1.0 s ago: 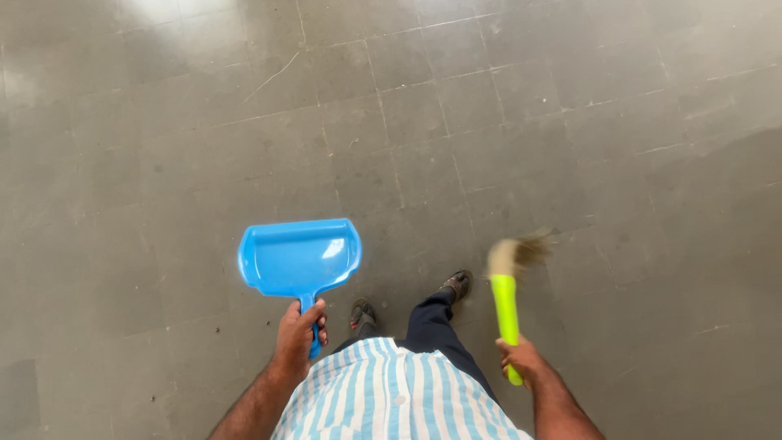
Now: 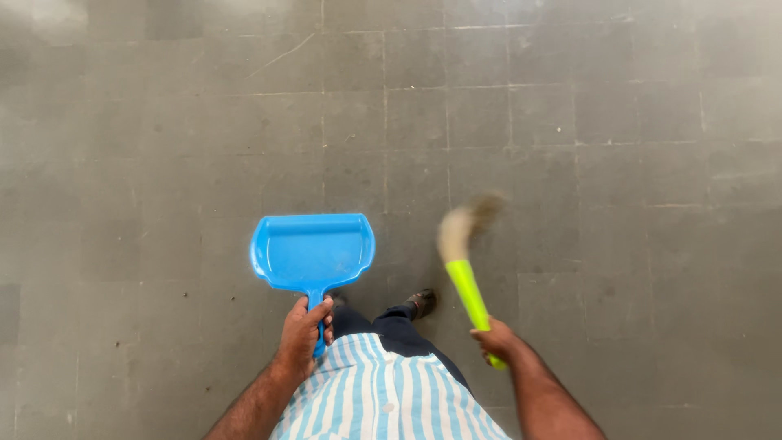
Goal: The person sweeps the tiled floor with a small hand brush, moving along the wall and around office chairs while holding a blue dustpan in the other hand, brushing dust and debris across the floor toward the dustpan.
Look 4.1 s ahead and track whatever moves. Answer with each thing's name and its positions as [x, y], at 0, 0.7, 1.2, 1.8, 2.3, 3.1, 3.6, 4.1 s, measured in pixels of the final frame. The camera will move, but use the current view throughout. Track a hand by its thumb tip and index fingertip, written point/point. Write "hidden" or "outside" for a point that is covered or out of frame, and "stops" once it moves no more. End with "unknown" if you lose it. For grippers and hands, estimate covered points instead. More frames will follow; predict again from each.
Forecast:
blue plastic dustpan: [313, 258] [351, 182] [353, 106] [346, 94] [397, 76] [408, 81] [427, 20] outside
grass broom with green handle: [462, 276] [557, 211] [409, 173] [601, 145] [445, 87] [469, 104] outside [494, 33]
left hand: [329, 300]/[329, 303] [366, 221]/[363, 225] [366, 145]/[363, 151] [365, 132]/[363, 139] [423, 109]/[421, 118] [447, 106]/[444, 115] [455, 45]/[453, 57] outside/[429, 3]
right hand: [470, 331]/[476, 325] [535, 271]/[544, 265] [444, 222]/[456, 197] [583, 178]/[585, 184] [499, 126]/[497, 101] [517, 131]/[513, 126] [585, 87]/[603, 66] [540, 66]/[540, 73]

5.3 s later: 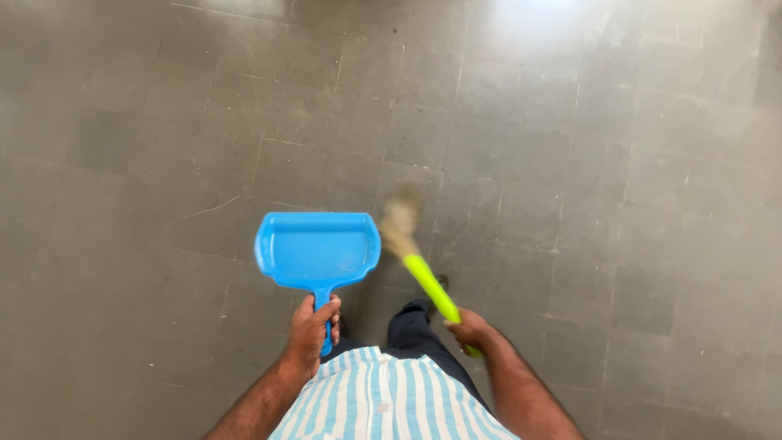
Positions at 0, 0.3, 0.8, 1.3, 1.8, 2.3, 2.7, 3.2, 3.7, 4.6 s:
blue plastic dustpan: [318, 255] [361, 232] [348, 242] [364, 206] [326, 140] [290, 108] [267, 121] [321, 46] [336, 37] outside
grass broom with green handle: [415, 265] [446, 201] [526, 249] [456, 161] [510, 175] [409, 85] [479, 103] [421, 20] [476, 39] outside
left hand: [337, 300]/[336, 302] [382, 279]/[381, 280] [379, 280]/[376, 282] [392, 244]/[390, 247] [352, 174]/[353, 181] [321, 139]/[323, 145] [303, 145]/[305, 152] [351, 72]/[352, 82] [372, 55]/[374, 65] outside
right hand: [443, 322]/[449, 318] [492, 286]/[505, 265] [522, 292]/[530, 298] [498, 243]/[502, 245] [503, 218]/[516, 228] [453, 147]/[463, 126] [474, 135]/[481, 144] [474, 76]/[481, 55] [510, 80]/[496, 86] [514, 15]/[520, 23]

